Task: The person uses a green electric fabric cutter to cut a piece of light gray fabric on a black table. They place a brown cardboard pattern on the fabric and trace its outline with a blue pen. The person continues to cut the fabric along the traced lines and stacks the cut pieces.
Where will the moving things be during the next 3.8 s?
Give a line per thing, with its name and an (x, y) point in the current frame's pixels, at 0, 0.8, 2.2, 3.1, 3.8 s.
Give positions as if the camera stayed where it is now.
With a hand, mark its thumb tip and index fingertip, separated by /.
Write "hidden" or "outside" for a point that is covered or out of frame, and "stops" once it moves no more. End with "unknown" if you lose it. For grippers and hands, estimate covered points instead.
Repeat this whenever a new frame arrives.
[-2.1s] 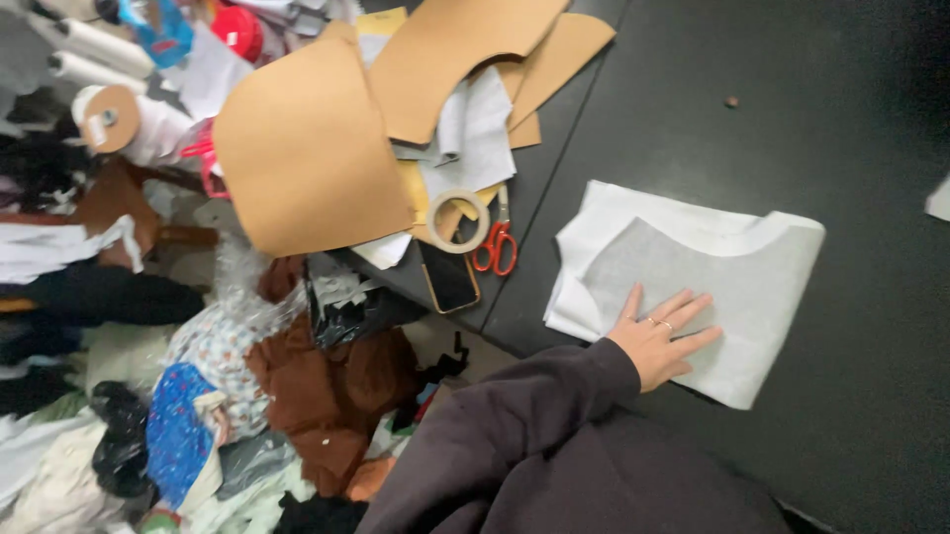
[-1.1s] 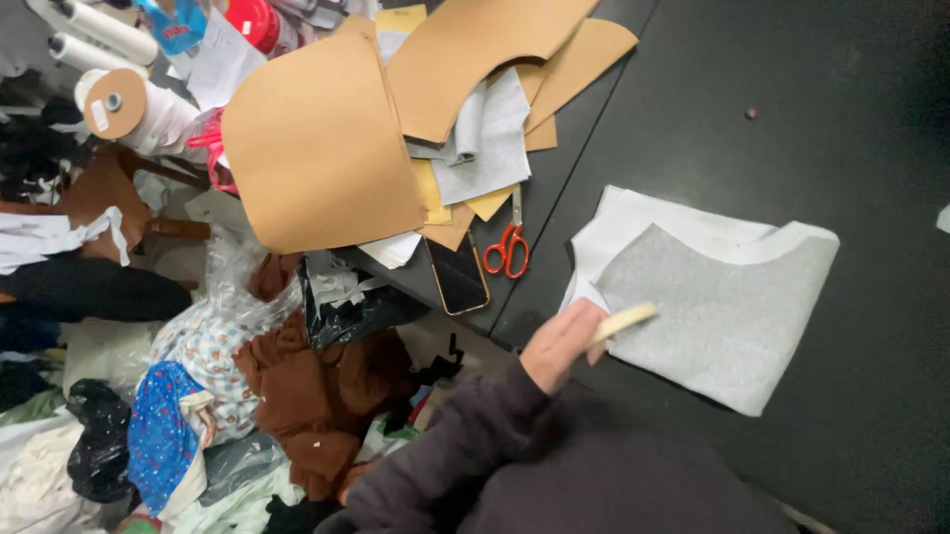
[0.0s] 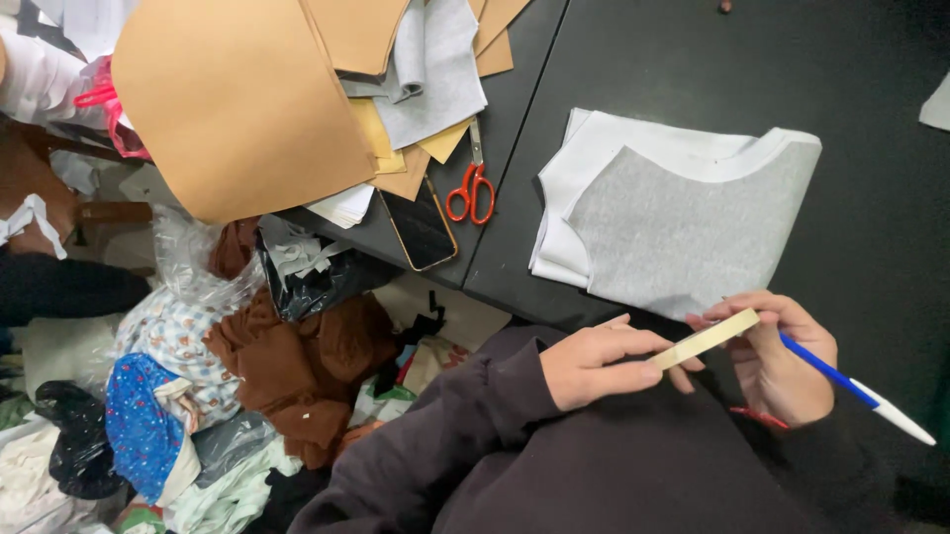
roll of masking tape: (704, 340) (681, 351) (679, 348) (656, 290) (634, 279)
blue pen with white cap: (849, 386) (857, 364) (854, 348) (723, 379) (692, 358)
left hand: (652, 369)/(688, 372) (668, 379)/(669, 387) (667, 372)/(669, 381) (631, 274)/(632, 269) (658, 295)/(656, 272)
right hand: (749, 315)/(721, 310) (704, 324)/(708, 350) (700, 314)/(707, 343) (691, 306)/(696, 278) (682, 297)/(690, 282)

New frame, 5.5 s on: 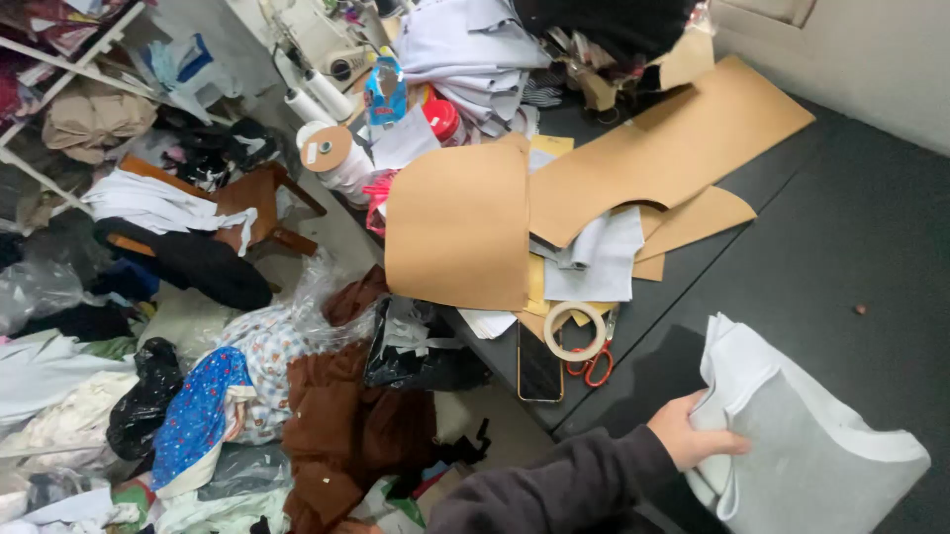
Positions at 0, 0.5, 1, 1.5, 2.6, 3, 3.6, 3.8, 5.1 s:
folded bundle of cut gray fabric pieces: (802, 438) (594, 186) (523, 56) outside stops
blue pen with white cap: hidden hidden hidden (723, 474) (723, 474) (758, 508) (751, 400) stops
left hand: (741, 446)/(732, 411) (554, 209)/(557, 180) (484, 103)/(464, 86) (811, 379)/(824, 368) outside (746, 515)/(743, 490) (830, 465)/(839, 443) outside outside

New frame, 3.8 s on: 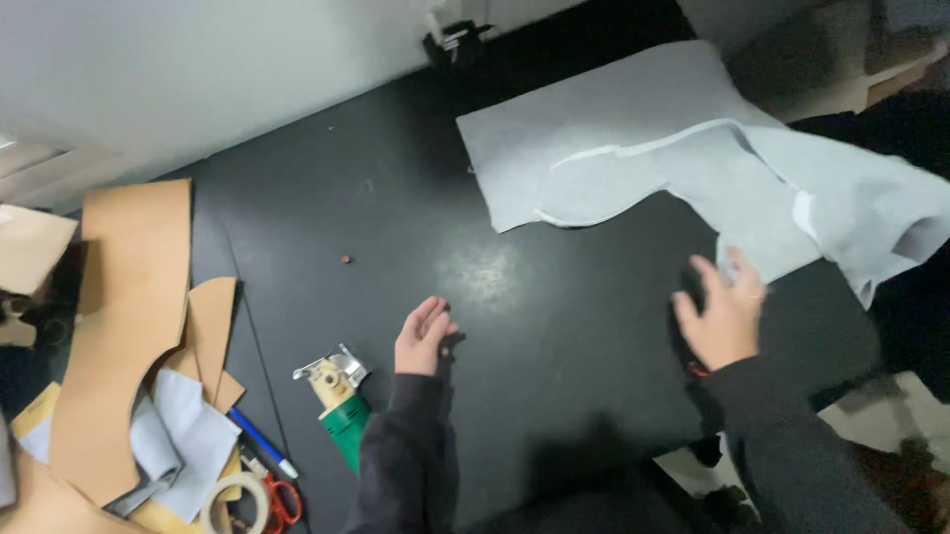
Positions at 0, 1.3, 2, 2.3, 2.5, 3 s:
large light gray fabric sheet: (705, 163) (625, 200) (553, 203) (569, 201) (607, 209) (594, 233)
left hand: (442, 317)/(435, 299) (145, 168)/(165, 157) (623, 333)/(598, 315) (615, 297)/(608, 289) (467, 296)/(474, 269) (456, 390)/(449, 379)
right hand: (680, 299)/(699, 261) (692, 326)/(698, 306) (800, 250)/(821, 228) unknown

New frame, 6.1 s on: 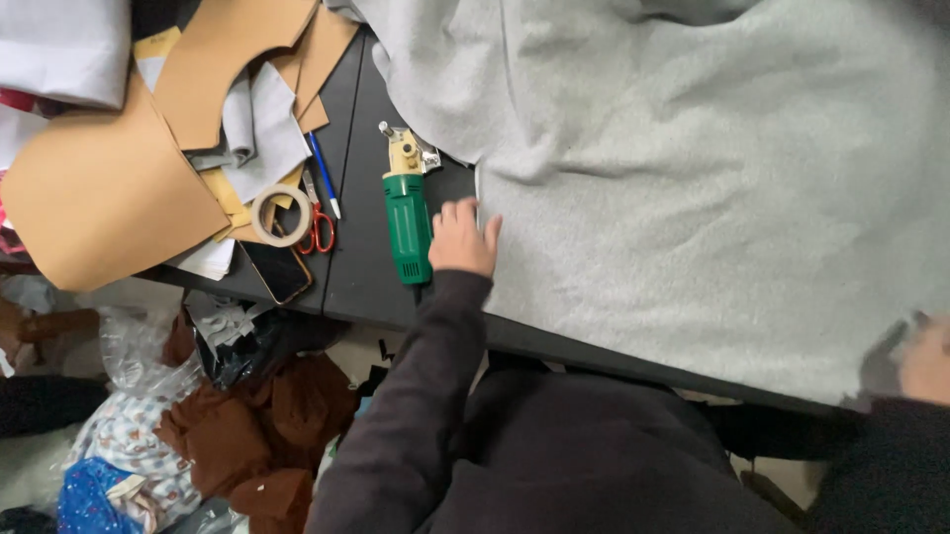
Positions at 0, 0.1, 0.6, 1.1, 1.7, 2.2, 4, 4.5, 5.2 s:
blue pen with white cap: (324, 175) (324, 175) (324, 175) (324, 175) (346, 179) (405, 193) (879, 413) (874, 426) (865, 447)
large light gray fabric sheet: (683, 171) (672, 173) (700, 183) stops
long brown cardboard bodice pattern: (223, 52) (223, 52) (223, 52) (223, 52) (223, 52) outside (698, 312) (680, 300) (702, 338)
left hand: (495, 224)/(473, 212) (495, 204)/(473, 197) (566, 253)/(575, 226) (511, 335)/(484, 298) (272, 261)/(271, 270) (163, 139)/(156, 124) (537, 224)/(528, 201) (529, 220)/(535, 192) (571, 281)/(589, 266)
right hand: (905, 291)/(915, 278) (858, 262)/(860, 257) (662, 247)/(680, 207) (575, 338)/(559, 300) (305, 185)/(305, 164) (363, 199)/(365, 197) (848, 405)/(832, 422) unknown

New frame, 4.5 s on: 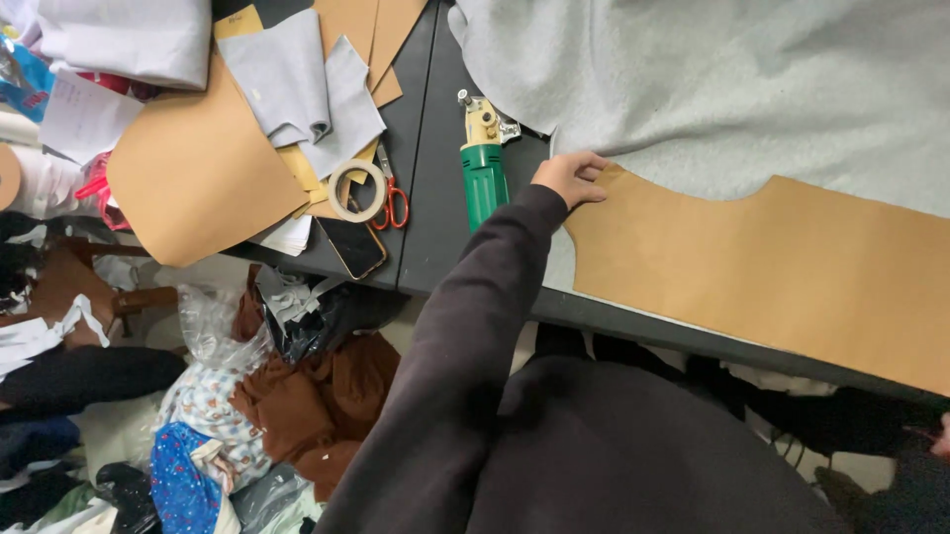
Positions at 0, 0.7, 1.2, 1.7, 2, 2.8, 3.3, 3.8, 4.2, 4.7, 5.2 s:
blue pen with white cap: outside outside outside outside outside outside outside (859, 282) (841, 269) outside (676, 245)
long brown cardboard bodice pattern: (772, 274) (789, 316) (807, 320) (811, 313) (806, 323) stops
left hand: (601, 195)/(608, 165) (649, 256)/(669, 240) (757, 371)/(798, 348) (833, 419)/(896, 396) (857, 424)/(928, 397) (909, 439)/outside (906, 438)/outside (779, 378)/(791, 287) (773, 377)/(788, 279) (763, 370)/(783, 293) (651, 330)/(618, 248)

